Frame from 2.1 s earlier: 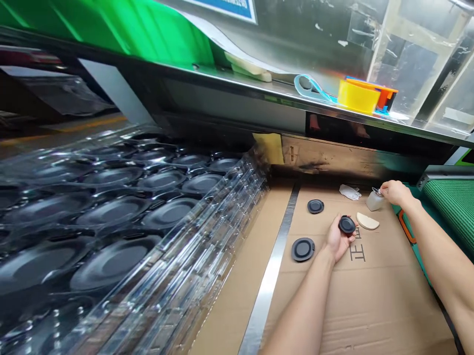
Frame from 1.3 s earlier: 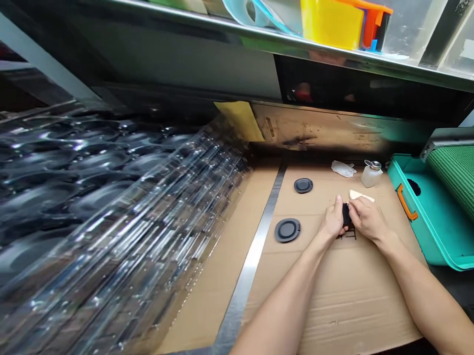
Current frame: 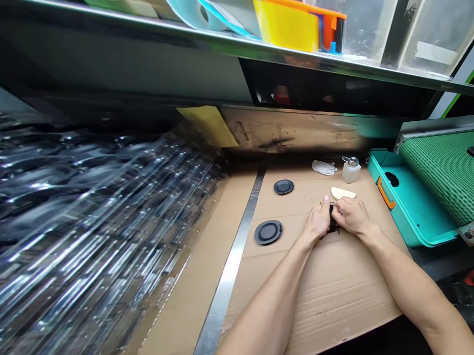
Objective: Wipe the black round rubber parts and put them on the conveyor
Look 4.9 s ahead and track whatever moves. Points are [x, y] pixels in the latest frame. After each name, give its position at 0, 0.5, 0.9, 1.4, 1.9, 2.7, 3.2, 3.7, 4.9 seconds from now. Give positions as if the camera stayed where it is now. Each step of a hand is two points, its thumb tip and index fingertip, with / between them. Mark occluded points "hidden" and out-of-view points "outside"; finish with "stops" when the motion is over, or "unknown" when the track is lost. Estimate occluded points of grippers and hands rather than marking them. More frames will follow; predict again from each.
black round rubber part: [333, 217] [333, 217] [322, 208] [323, 206] [327, 208] [319, 205] [322, 207] [322, 205] [315, 203]
small white cloth: [333, 203] [340, 205] [342, 195] [332, 212] [343, 209] [344, 210] [340, 209] [352, 206] [360, 223]
left hand: [330, 195]/[334, 220] [329, 197]/[337, 224] [314, 194]/[334, 202] [317, 196]/[326, 206] [321, 193]/[333, 210] [311, 191]/[330, 194] [315, 191]/[330, 200] [313, 191]/[329, 199] [308, 194]/[322, 196]
right hand: [336, 207]/[337, 213] [337, 209]/[338, 214] [341, 195]/[334, 193] [328, 206]/[323, 204] [331, 204]/[325, 204] [331, 206]/[327, 204] [330, 209]/[325, 210] [335, 205]/[330, 206] [350, 199]/[348, 200]

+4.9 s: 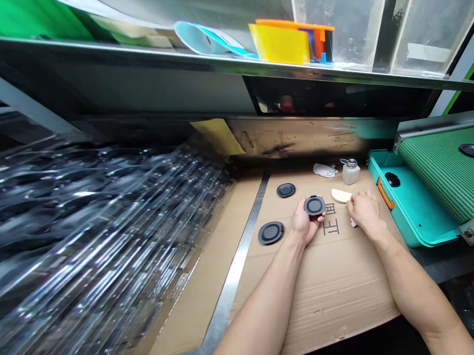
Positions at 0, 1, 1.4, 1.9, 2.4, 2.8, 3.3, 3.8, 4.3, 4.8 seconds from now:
black round rubber part: [314, 205] [316, 202] [317, 204] [319, 204] [316, 204] [314, 205] [326, 204] [332, 207] [329, 205] [323, 206]
cream half-round sponge: [341, 195] [322, 190] [325, 209] [321, 210] [322, 206] [343, 194] [351, 196] stops
left hand: [307, 196]/[320, 197] [309, 196]/[319, 195] [308, 196]/[320, 194] [315, 197]/[326, 196] [312, 197]/[324, 195] [306, 197]/[318, 194] [334, 206]/[319, 189] [339, 211]/[323, 187] [335, 205]/[324, 187] [313, 195]/[330, 192]
right hand: [349, 200]/[348, 201] [323, 203]/[321, 196] [324, 216]/[324, 202] [324, 213]/[322, 199] [323, 210]/[324, 195] [340, 200]/[341, 191] [347, 198]/[350, 191] stops

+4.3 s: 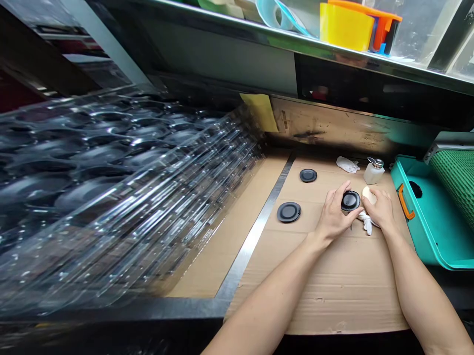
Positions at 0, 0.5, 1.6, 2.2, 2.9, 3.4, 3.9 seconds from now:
black round rubber part: [350, 201] [343, 201] [352, 204] [347, 210] [342, 213] [316, 182] [327, 203]
left hand: [358, 203]/[349, 183] [335, 188]/[352, 189] [364, 215]/[348, 181] [349, 200]/[348, 206] [348, 223]/[346, 206] [326, 193]/[315, 164] [315, 194]/[334, 193]

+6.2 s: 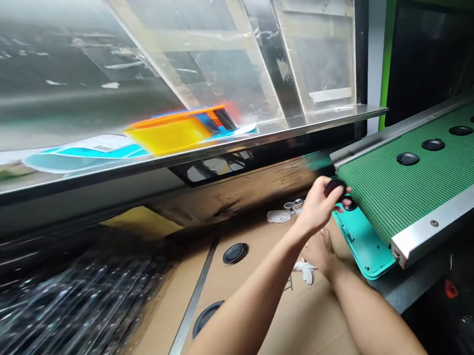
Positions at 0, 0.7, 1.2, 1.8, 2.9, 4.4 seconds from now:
black round rubber part: [335, 188] [266, 262] [266, 258] [263, 261] [269, 259] [274, 262]
cream half-round sponge: hidden [263, 265] [262, 250] [266, 259] [267, 247] [281, 237]
left hand: [343, 188]/[334, 188] [260, 255]/[273, 244] [259, 254]/[270, 241] [254, 252]/[265, 244] [261, 253]/[272, 246] [262, 254]/[276, 248]

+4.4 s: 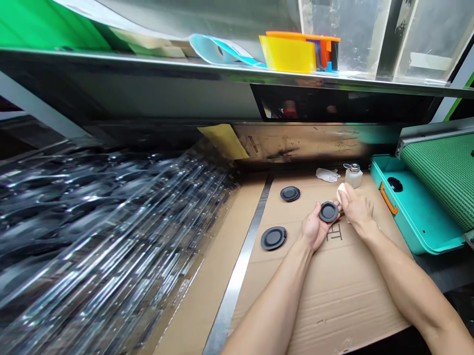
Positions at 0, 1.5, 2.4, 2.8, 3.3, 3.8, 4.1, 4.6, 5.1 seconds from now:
black round rubber part: [328, 212] [327, 206] [323, 211] [324, 211] [329, 215] [332, 213] [329, 214] [316, 209] [325, 212]
small white cloth: hidden [324, 205] [327, 210] [328, 221] [329, 206] [341, 202] [341, 208] [331, 217] [326, 221]
cream half-round sponge: [342, 192] [363, 199] stops
left hand: [319, 202]/[332, 201] [323, 203]/[332, 201] [318, 205]/[326, 198] [319, 204]/[328, 200] [325, 202]/[334, 202] [327, 202]/[338, 202] [326, 202]/[334, 203] [307, 201]/[319, 198] [320, 203]/[331, 201]
right hand: [341, 196]/[347, 189] [331, 210]/[331, 212] [331, 209]/[330, 210] [329, 219]/[328, 221] [335, 208]/[331, 209] [343, 202]/[341, 205] [338, 208]/[337, 211] [336, 209]/[333, 213] [328, 218]/[326, 221]

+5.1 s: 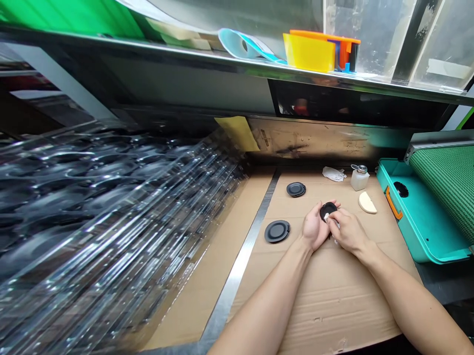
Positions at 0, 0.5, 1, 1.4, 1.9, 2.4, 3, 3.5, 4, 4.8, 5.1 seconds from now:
black round rubber part: [328, 211] [328, 216] [331, 220] [333, 222] [334, 221] [338, 222] [337, 224] [337, 224] [330, 218] [320, 209] [323, 208]
small white cloth: [330, 220] [347, 210] [343, 214] [342, 214] [341, 214] [342, 216] hidden hidden [346, 215] [357, 228] [357, 228]
cream half-round sponge: [367, 202] [367, 202] [367, 202] [367, 202] [367, 202] [367, 202] [367, 202] [367, 202] [367, 202] [362, 201] [357, 196]
left hand: [323, 202]/[334, 201] [321, 197]/[335, 208] [329, 205]/[340, 215] [330, 208]/[341, 223] [330, 207]/[339, 224] [336, 208]/[340, 229] [335, 209]/[339, 229] [335, 210]/[339, 231] [326, 204]/[338, 214] [315, 200]/[328, 198] [318, 203]/[326, 196]
right hand: [331, 217]/[328, 220] [346, 198]/[347, 200] [337, 212]/[334, 212] [338, 214]/[336, 215] [338, 213]/[334, 214] [342, 217]/[342, 224] [341, 216]/[341, 222] [341, 215]/[340, 220] [344, 213]/[341, 215] [356, 203]/[357, 198] [353, 204]/[353, 196]

